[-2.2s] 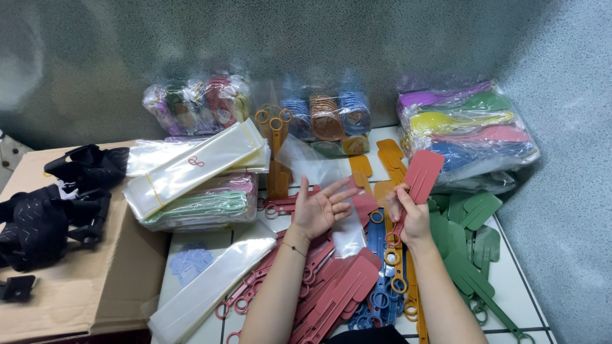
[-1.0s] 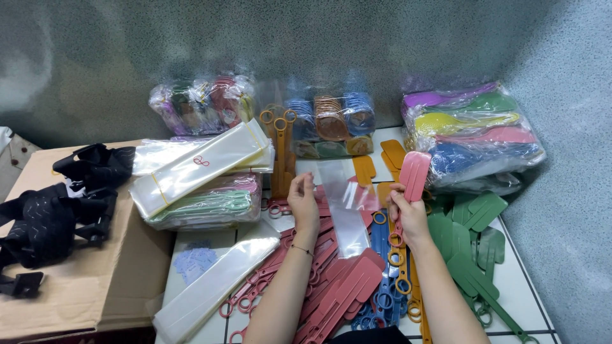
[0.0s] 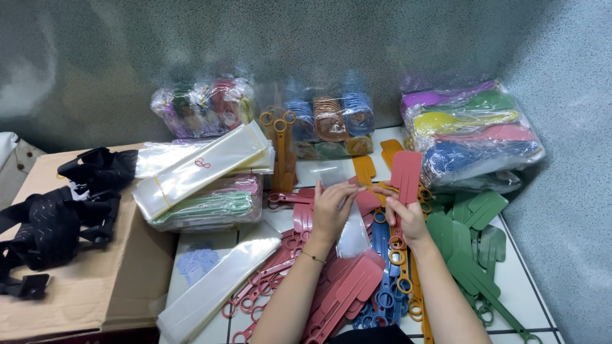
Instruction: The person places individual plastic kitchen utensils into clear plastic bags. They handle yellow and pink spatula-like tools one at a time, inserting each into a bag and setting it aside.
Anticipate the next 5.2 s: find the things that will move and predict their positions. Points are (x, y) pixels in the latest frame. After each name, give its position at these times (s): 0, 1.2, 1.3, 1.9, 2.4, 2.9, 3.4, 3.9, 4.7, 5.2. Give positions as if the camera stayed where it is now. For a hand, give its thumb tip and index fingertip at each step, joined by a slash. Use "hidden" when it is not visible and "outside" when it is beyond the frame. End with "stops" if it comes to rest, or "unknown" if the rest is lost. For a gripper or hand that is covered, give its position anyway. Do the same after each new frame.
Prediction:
pink plastic spatula: (403, 197) (413, 195) (417, 194) (424, 195) (420, 195) (417, 195) (416, 195) (416, 195) (417, 192) (413, 199)
clear plastic bag: (363, 194) (375, 197) (377, 196) (375, 189) (368, 189) (367, 193) (366, 194) (370, 195) (363, 181) (355, 187)
left hand: (357, 194)/(359, 192) (370, 216)/(374, 203) (368, 212)/(373, 201) (350, 199)/(350, 196) (338, 195)/(343, 181) (341, 197)/(338, 193) (340, 199)/(344, 192) (351, 196)/(352, 191) (335, 184)/(337, 180) (343, 187)/(340, 187)
right hand: (389, 198)/(383, 182) (399, 194)/(398, 191) (403, 193)/(403, 191) (410, 189)/(411, 186) (406, 190)/(407, 189) (402, 191)/(404, 191) (402, 191)/(404, 190) (402, 191)/(403, 190) (411, 186)/(397, 179) (399, 194)/(392, 184)

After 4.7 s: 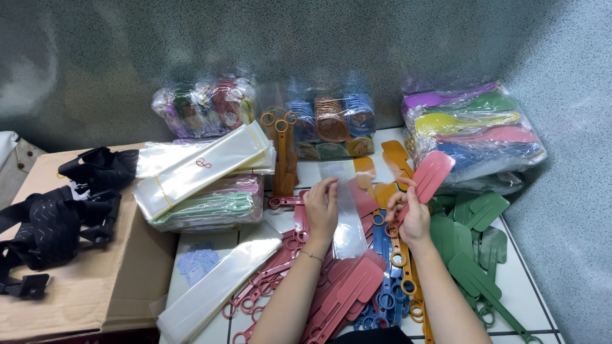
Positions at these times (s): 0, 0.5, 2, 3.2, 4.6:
pink plastic spatula: (418, 193) (413, 200) (390, 190) (387, 188) (368, 194)
clear plastic bag: (363, 182) (356, 188) (328, 186) (323, 186) (329, 183)
right hand: (412, 187)/(398, 180) (400, 195)/(393, 185) (401, 194)/(394, 185) (401, 193)/(393, 187) (385, 200)/(384, 190)

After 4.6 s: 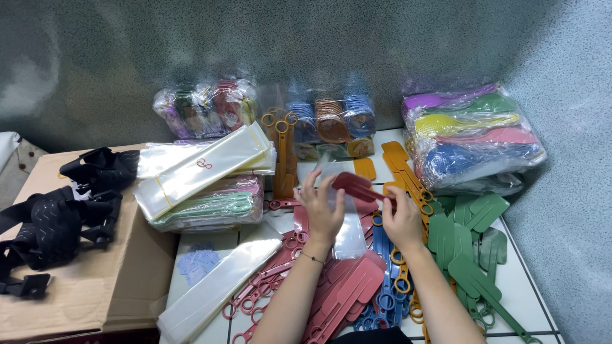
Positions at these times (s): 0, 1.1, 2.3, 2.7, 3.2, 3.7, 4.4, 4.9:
pink plastic spatula: (369, 194) (342, 183) (333, 180) (334, 179) (331, 174) (334, 171) (331, 181) (332, 172)
clear plastic bag: (330, 183) (323, 178) (330, 179) (334, 179) (331, 174) (334, 171) (333, 183) (335, 175)
left hand: (343, 190)/(337, 178) (328, 186)/(330, 193) (330, 188)/(334, 195) (332, 188)/(333, 198) (347, 190)/(350, 197) (352, 195)/(356, 201) (328, 182)/(334, 177) (345, 190)/(349, 186)
right hand: (386, 200)/(385, 190) (379, 199)/(382, 190) (383, 198)/(384, 195) (384, 199)/(382, 200) (376, 206)/(378, 199) (374, 207)/(372, 198) (369, 212)/(370, 202) (368, 211)/(370, 200)

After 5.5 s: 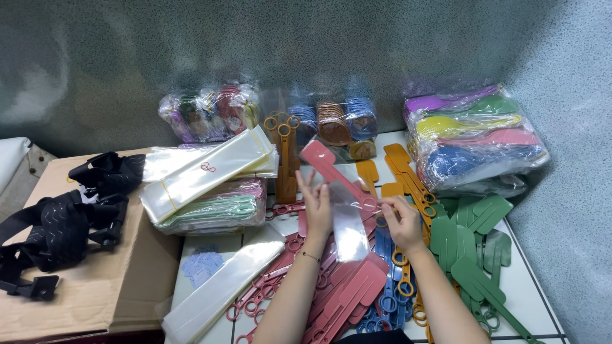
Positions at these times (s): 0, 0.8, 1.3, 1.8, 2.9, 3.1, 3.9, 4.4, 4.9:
pink plastic spatula: (338, 176) (320, 171) (295, 166) (288, 159) (297, 158) (295, 157) (289, 155) (293, 159) (283, 156)
clear plastic bag: (340, 178) (318, 165) (294, 158) (288, 151) (299, 152) (297, 151) (288, 149) (292, 152) (282, 149)
left hand: (327, 187)/(299, 171) (315, 183)/(317, 172) (289, 193)/(292, 189) (302, 196)/(289, 176) (316, 195)/(297, 190) (319, 198)/(294, 184) (313, 188)/(289, 184) (316, 192)/(297, 180) (306, 190)/(285, 174)
right hand: (384, 204)/(377, 205) (396, 222)/(376, 195) (381, 209)/(375, 201) stops

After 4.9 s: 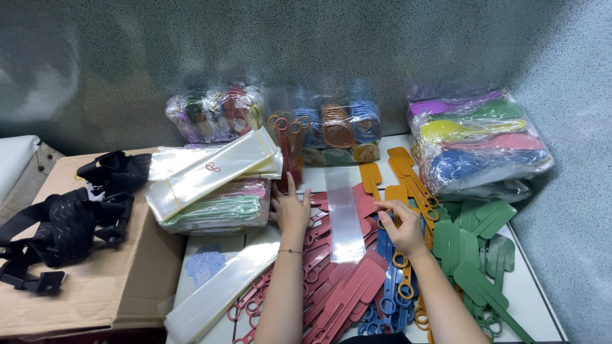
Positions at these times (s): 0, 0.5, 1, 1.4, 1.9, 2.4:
left hand: (309, 191)/(289, 175) (309, 193)/(285, 172) (314, 195)/(290, 175) (319, 207)/(313, 201) (335, 209)/(326, 212) (342, 214)/(331, 212)

